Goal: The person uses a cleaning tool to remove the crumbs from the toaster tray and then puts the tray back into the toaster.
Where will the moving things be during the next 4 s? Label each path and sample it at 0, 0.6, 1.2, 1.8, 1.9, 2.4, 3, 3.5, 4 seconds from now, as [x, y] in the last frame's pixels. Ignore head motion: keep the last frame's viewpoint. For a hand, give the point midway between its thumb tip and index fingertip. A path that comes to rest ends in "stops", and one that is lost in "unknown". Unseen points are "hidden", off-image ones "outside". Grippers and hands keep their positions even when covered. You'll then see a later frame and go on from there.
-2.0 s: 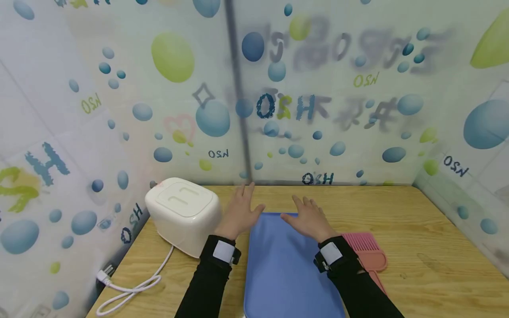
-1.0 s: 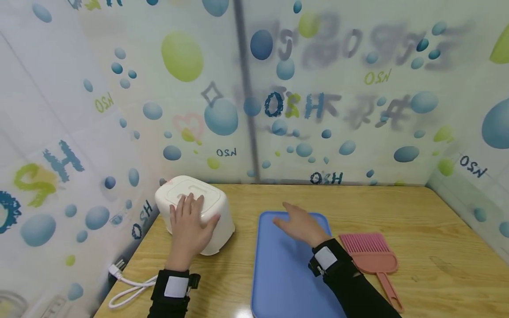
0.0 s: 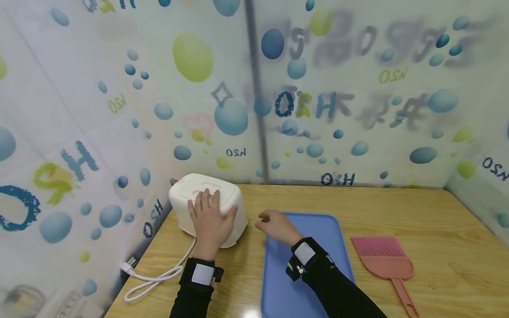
left hand: [233, 199] [233, 199] [232, 199] [233, 200] [233, 200] [231, 200] [241, 240] [255, 246] [263, 250]
right hand: [263, 219] [252, 223] [247, 223] [249, 223] [251, 223] [250, 227] [260, 229] [265, 231] [273, 231]

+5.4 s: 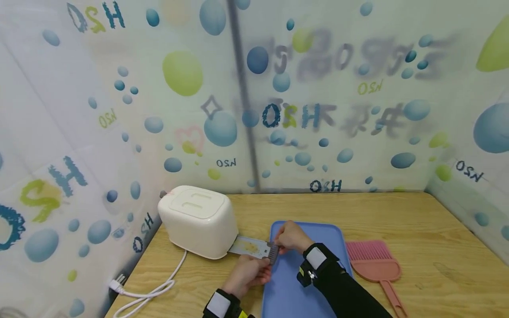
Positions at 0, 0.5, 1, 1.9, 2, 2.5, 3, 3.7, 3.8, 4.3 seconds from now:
gray metal crumb tray: [253, 247] [263, 251] [274, 233] [276, 213] [276, 213] [278, 216] [276, 219] stops
left hand: [278, 265] [295, 269] [296, 254] [267, 228] [265, 226] [260, 221] [256, 220] stops
right hand: [282, 243] [299, 247] [308, 237] [285, 232] [283, 232] [270, 236] [310, 233] [386, 258] [386, 264] [389, 275]

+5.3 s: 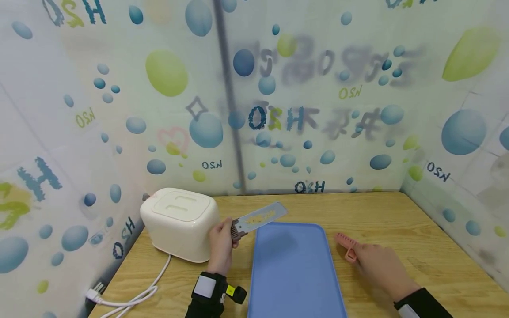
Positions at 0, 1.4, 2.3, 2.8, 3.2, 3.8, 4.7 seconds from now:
gray metal crumb tray: [258, 219] [255, 235] [249, 234] [259, 232] [263, 231] stops
pink hand brush: [348, 247] [276, 213] [272, 220] [284, 218] [295, 218] [305, 216] [313, 214]
left hand: [239, 220] [254, 226] [251, 225] [249, 224] stops
right hand: [359, 257] [284, 206] [282, 214] [295, 211] [306, 209] [317, 206] [325, 204]

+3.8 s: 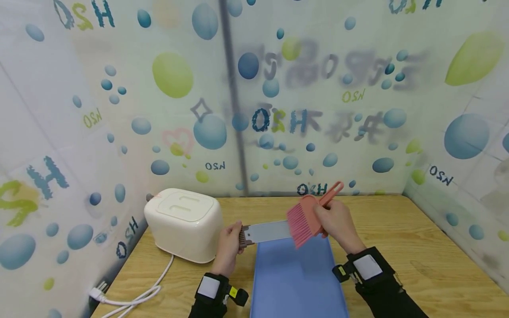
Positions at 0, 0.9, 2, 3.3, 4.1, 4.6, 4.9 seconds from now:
gray metal crumb tray: [269, 231] [269, 231] [255, 236] [263, 233] [270, 232] stops
pink hand brush: [309, 216] [317, 215] [278, 216] [290, 217] [307, 215] [315, 214] [318, 213]
right hand: [320, 208] [328, 206] [288, 209] [301, 209] [318, 206] [327, 205] [330, 203]

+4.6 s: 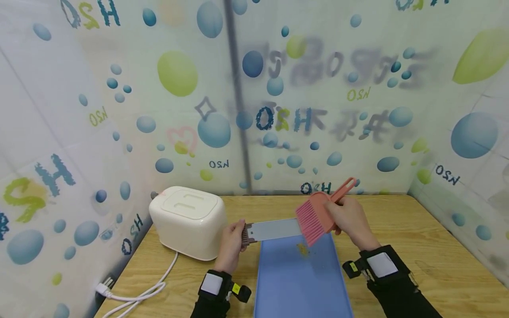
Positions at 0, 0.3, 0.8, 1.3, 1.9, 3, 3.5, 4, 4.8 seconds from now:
gray metal crumb tray: [273, 230] [273, 229] [274, 231] [261, 234] [256, 235] [272, 232] stops
pink hand brush: [320, 213] [322, 212] [310, 205] [285, 213] [280, 219] [302, 217] [313, 214] [319, 213] [305, 210]
right hand: [332, 204] [334, 202] [322, 198] [295, 205] [290, 212] [315, 208] [325, 205] [331, 204] [317, 202]

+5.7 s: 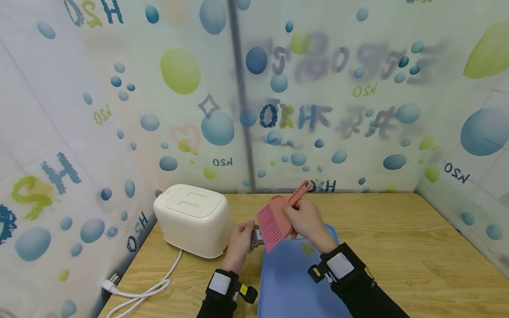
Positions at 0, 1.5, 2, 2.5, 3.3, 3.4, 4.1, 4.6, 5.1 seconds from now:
gray metal crumb tray: [257, 236] [275, 231] [276, 230] [276, 230] [277, 230] [277, 230] [255, 234] [260, 231] [273, 231]
pink hand brush: [278, 218] [311, 215] [318, 213] [323, 212] [320, 207] [311, 208] [274, 215] [285, 215] [305, 213]
right hand: [289, 210] [323, 205] [330, 203] [335, 203] [330, 198] [322, 200] [282, 207] [297, 208] [317, 204]

